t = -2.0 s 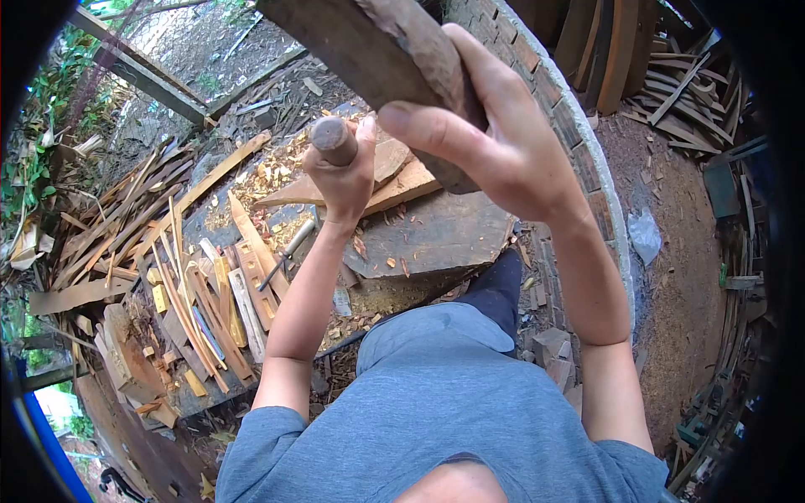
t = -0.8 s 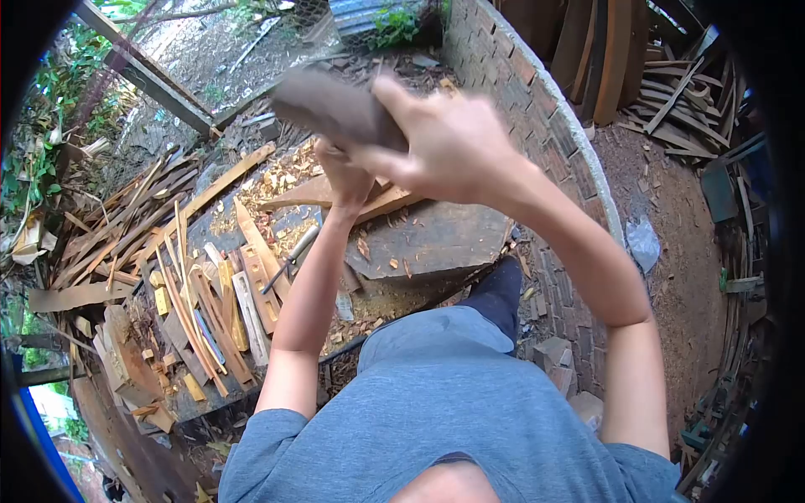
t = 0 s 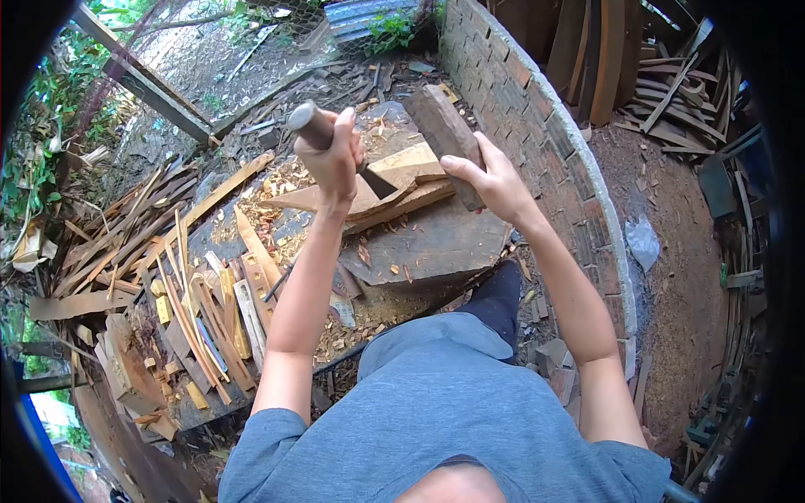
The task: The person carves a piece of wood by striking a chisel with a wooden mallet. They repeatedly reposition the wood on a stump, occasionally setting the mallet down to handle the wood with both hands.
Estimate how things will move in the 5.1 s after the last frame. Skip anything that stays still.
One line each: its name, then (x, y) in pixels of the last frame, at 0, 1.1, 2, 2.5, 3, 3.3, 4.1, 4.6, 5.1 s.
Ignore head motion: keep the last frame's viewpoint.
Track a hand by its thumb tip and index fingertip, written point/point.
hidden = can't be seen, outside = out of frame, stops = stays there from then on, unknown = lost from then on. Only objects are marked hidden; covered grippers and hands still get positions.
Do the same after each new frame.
dark wooden block mallet: (448, 141) (470, 165) (464, 161) (459, 160) (457, 160) (455, 160) (370, 110) (447, 124) (449, 131)
wide chisel with wooden handle: (337, 148) (359, 143) (356, 135) (360, 136) (357, 135) (359, 137) (367, 148) (348, 143) (355, 138)
left hand: (352, 112)/(342, 123) (374, 105)/(365, 114) (372, 95)/(364, 105) (376, 98)/(369, 108) (373, 96)/(367, 107) (376, 100)/(369, 109) (394, 127)/(390, 132) (359, 104)/(352, 114) (372, 100)/(364, 109)
right hand: (447, 159)/(460, 143) (470, 181)/(477, 162) (464, 175)/(470, 167) (460, 173)/(468, 163) (458, 174)/(469, 168) (456, 172)/(467, 168) (395, 149)/(409, 98) (453, 140)/(455, 130) (451, 148)/(458, 136)

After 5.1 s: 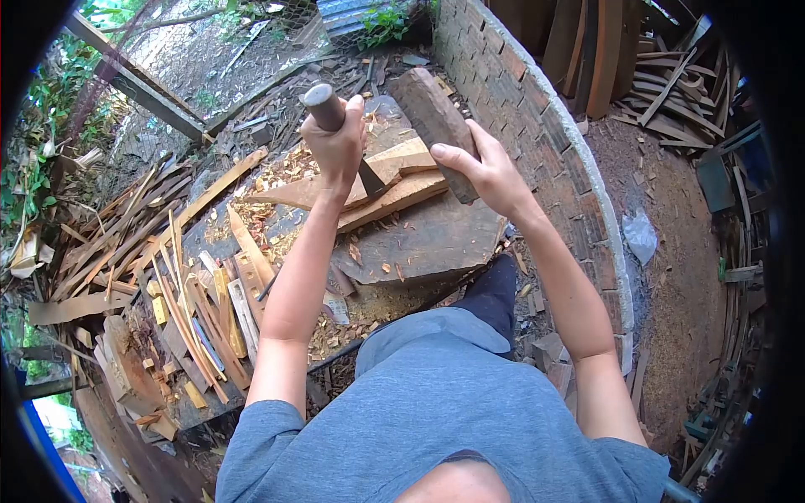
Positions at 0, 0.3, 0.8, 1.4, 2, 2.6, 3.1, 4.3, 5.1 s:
dark wooden block mallet: (438, 128) (433, 125) (433, 123) (432, 125) (434, 128) (338, 60) (348, 36) (427, 160) (426, 160)
left hand: (358, 99)/(349, 107) (357, 99)/(350, 109) (364, 99)/(357, 110) (360, 100)/(354, 112) (362, 97)/(354, 107) (376, 112)/(370, 124) (377, 107)/(371, 114) (365, 98)/(359, 109) (349, 100)/(344, 115)
right hand: (439, 147)/(448, 133) (436, 145)/(444, 131) (437, 142)/(444, 128) (435, 142)/(442, 129) (436, 145)/(443, 134) (363, 115)/(392, 69) (357, 77)/(382, 23) (427, 185)/(452, 158) (426, 186)/(451, 158)

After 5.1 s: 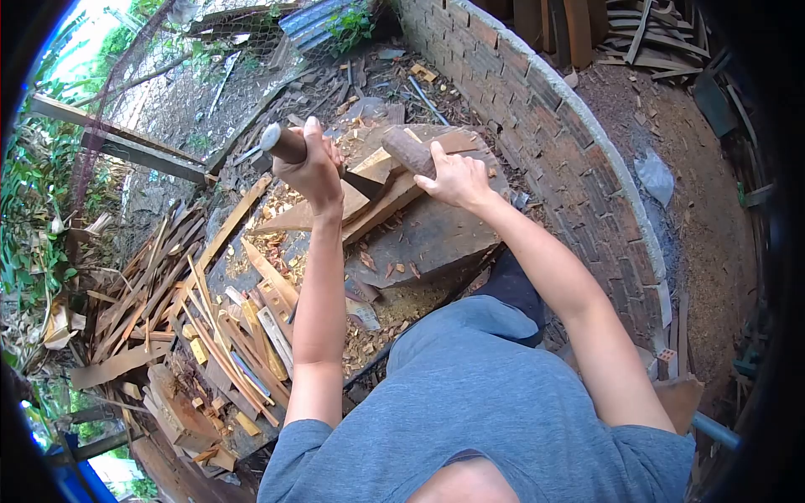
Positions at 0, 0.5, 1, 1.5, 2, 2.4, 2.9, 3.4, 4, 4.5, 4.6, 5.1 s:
dark wooden block mallet: (413, 153) (412, 154) (412, 155) (301, 49) (313, 124) (286, 104) (408, 131) (417, 153) (418, 154) (315, 101) (336, 119) (283, 49)
wide chisel with wooden handle: (316, 161) (311, 163) (315, 160) (325, 159) (335, 171) (339, 173) (291, 177) (312, 157) (314, 162) (322, 160) (323, 159) (330, 157)
left hand: (312, 119)/(311, 135) (307, 121)/(305, 136) (312, 116)/(311, 133) (333, 130)/(329, 134) (346, 131)/(336, 139) (348, 138)/(341, 138) (284, 137)/(280, 150) (297, 114)/(301, 133) (300, 120)/(304, 139) (338, 132)/(324, 131) (345, 128)/(326, 125) (345, 128)/(334, 130)
right hand: (418, 179)/(437, 144) (419, 179)/(438, 147) (420, 179)/(439, 153) (322, 122)/(348, 53) (333, 154)/(354, 105) (336, 158)/(352, 93) (407, 148)/(424, 126) (425, 179)/(445, 154) (423, 178)/(444, 151) (358, 163)/(372, 88) (367, 169)/(381, 114) (329, 139)/(352, 66)

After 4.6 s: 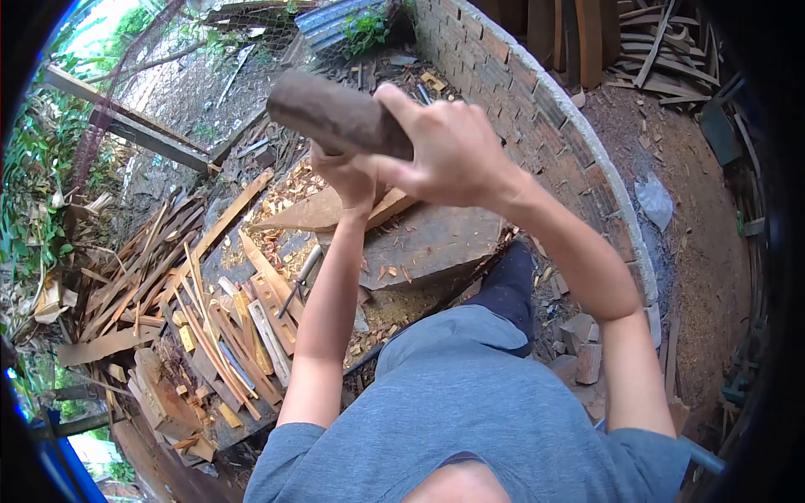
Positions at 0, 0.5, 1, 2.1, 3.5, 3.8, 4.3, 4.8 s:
dark wooden block mallet: (342, 119) (298, 48) (313, 115) (285, 48) (411, 142) (417, 156) stops
wide chisel with wooden handle: (326, 158) (334, 156) hidden (343, 158) (332, 172) (351, 165) (339, 141) (334, 141)
left hand: (350, 129)/(332, 124) (350, 129)/(340, 130) (362, 129)/(354, 136) (359, 137)/(349, 131) (350, 146)/(339, 158) (377, 138)/(366, 152) (342, 98)/(339, 115) (337, 97)/(334, 115)
right hand: (367, 169)/(385, 118) (334, 137)/(361, 70) (333, 152)/(357, 92) (323, 129)/(353, 63) (414, 164)/(437, 142) (421, 179)/(443, 157) stops

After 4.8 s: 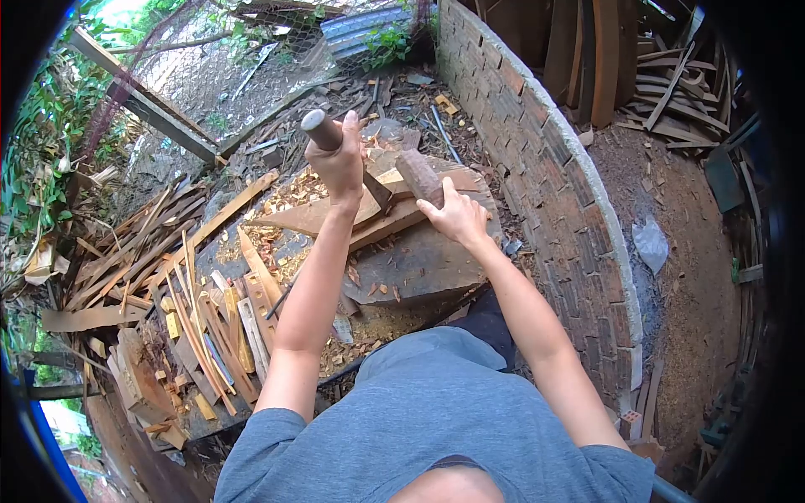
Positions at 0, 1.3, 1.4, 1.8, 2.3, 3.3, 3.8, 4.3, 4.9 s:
dark wooden block mallet: (423, 181) (316, 59) (352, 97) (425, 181) (423, 178) (361, 50) (367, 108) (380, 42) (397, 119)
wide chisel with wooden handle: (343, 157) (352, 163) (364, 173) (338, 170) (361, 151) (367, 149) (367, 162) (375, 147) (380, 152)
left hand: (352, 114)/(347, 132) (370, 140)/(367, 150) (383, 149)/(377, 161) (350, 132)/(344, 148) (383, 127)/(378, 140) (389, 135)/(382, 136) (392, 129)/(383, 130) (397, 136)/(390, 137) (406, 142)/(399, 132)
right hand: (420, 204)/(449, 179) (334, 125)/(367, 71) (368, 139)/(398, 97) (427, 203)/(451, 181) (428, 198)/(448, 180) (381, 114)/(412, 72) (380, 127)/(410, 84) (394, 116)/(421, 68) (406, 173)/(439, 122)

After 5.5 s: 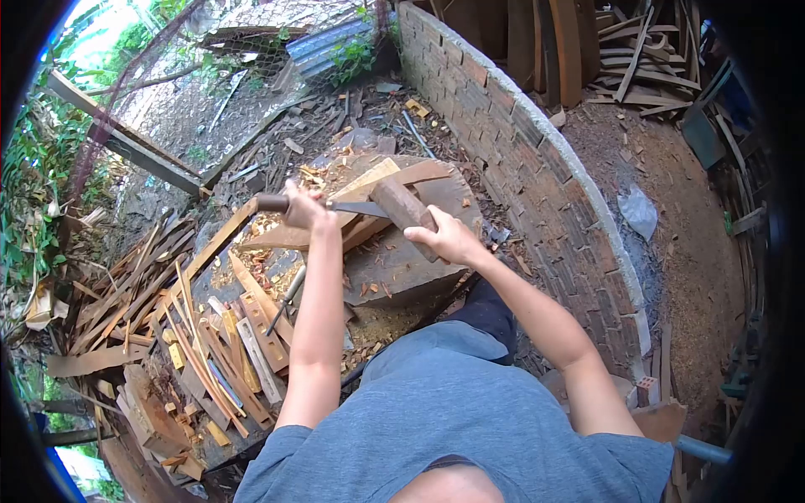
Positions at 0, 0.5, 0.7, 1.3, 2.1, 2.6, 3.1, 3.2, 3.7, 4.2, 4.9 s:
dark wooden block mallet: (405, 214) (421, 215) (421, 217) (420, 218) (412, 104) (341, 112) (409, 129) (420, 137) (397, 195) (399, 189) (382, 123)
wide chisel with wooden handle: (321, 205) (306, 168) (317, 166) (333, 166) (352, 163) (352, 160) (337, 165) (324, 167) (296, 201) (316, 175) (319, 174)
curved pointed wooden workpiece: (350, 211) (350, 211) (350, 211) (350, 211) (350, 211) (350, 211) (350, 211) (350, 211) (337, 208) (346, 210) (308, 219)
left hand: (288, 175)/(296, 187) (298, 131)/(298, 149) (317, 129)/(315, 146) (353, 138)/(353, 155) (372, 143)/(363, 152) (377, 147)/(370, 145) (359, 148)/(354, 159) (338, 141)/(331, 151) (294, 166)/(291, 181) (322, 142)/(323, 159) (335, 144)/(331, 159)
right hand: (408, 231)/(424, 217) (421, 239)/(446, 212) (422, 241)/(446, 214) (422, 243)/(445, 217) (411, 140)/(423, 116) (370, 140)/(383, 90) (410, 157)/(422, 123) (416, 163)/(429, 134) (405, 221)/(412, 182) (402, 216)/(414, 183) (381, 141)/(390, 124)

